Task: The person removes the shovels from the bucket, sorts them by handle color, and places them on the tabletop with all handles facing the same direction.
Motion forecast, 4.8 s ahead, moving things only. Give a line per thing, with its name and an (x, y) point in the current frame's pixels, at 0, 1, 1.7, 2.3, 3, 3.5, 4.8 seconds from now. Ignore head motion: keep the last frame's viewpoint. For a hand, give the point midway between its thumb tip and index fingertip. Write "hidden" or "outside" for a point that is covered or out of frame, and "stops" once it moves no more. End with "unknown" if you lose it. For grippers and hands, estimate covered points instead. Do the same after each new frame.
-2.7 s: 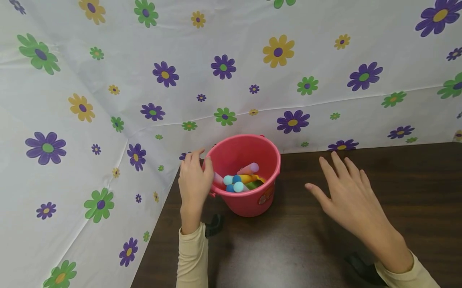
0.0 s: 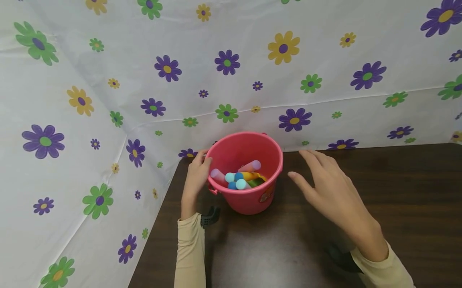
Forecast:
right hand: (296, 165) (267, 155) (253, 159) (243, 168) (241, 172) (240, 173) (246, 169)

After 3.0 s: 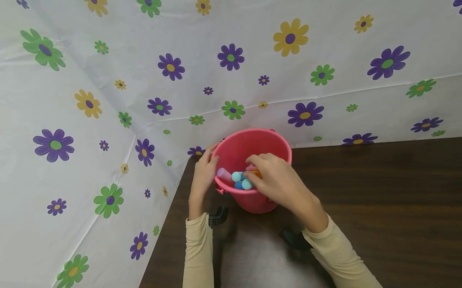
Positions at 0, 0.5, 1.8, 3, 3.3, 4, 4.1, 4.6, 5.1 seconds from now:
right hand: (246, 172) (245, 173) (252, 168) (253, 170) (253, 169) (254, 168) (254, 168) (254, 167) (256, 164)

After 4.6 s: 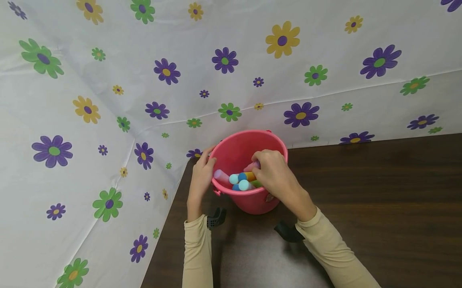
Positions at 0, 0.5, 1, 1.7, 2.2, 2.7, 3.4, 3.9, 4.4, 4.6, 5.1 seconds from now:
purple toy shovel with pink handle: (248, 168) (247, 168) (247, 168) (246, 168) (249, 162) (257, 156) (273, 147) (289, 137) (301, 130) (307, 127) (318, 125)
right hand: (250, 168) (252, 164) (254, 162) (258, 160) (268, 152) (280, 143) (308, 132) (330, 123) (352, 116) (362, 114) (368, 112)

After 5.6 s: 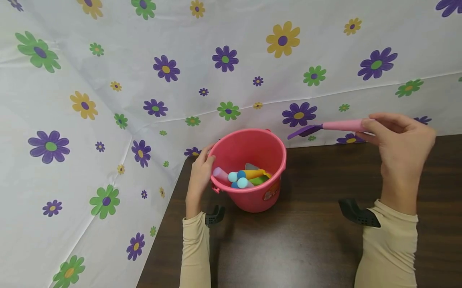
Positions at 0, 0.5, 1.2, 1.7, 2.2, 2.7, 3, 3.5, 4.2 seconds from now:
purple toy shovel with pink handle: (326, 126) (329, 131) (330, 138) (331, 141) (332, 144) (330, 147) (329, 152) (327, 156) (323, 164)
right hand: (369, 114) (366, 120) (362, 126) (361, 129) (360, 130) (355, 137) (356, 144) (347, 152) (337, 171)

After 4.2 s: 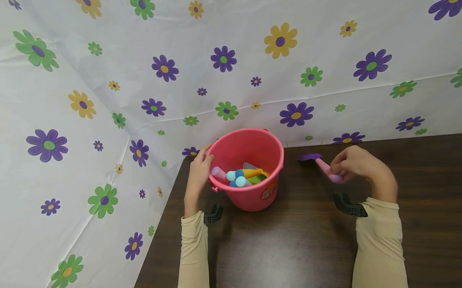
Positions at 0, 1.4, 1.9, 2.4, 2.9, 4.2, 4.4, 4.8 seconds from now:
purple toy shovel with pink handle: (320, 163) (319, 170) (317, 173) (315, 174) stops
right hand: (334, 170) (326, 185) (324, 189) (321, 190) (318, 190) (318, 159) (316, 156) (311, 153)

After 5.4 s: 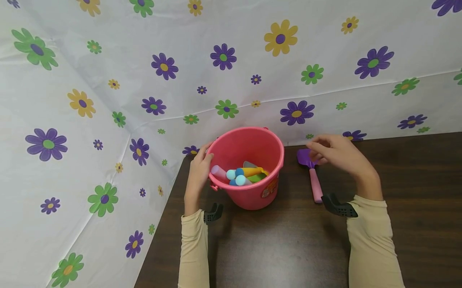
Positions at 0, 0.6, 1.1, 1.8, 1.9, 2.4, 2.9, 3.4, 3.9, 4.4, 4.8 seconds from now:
right hand: (308, 147) (301, 145) (295, 147) (286, 151) (283, 151) (276, 154) (267, 158) (260, 164) (252, 170) (243, 178) (240, 180)

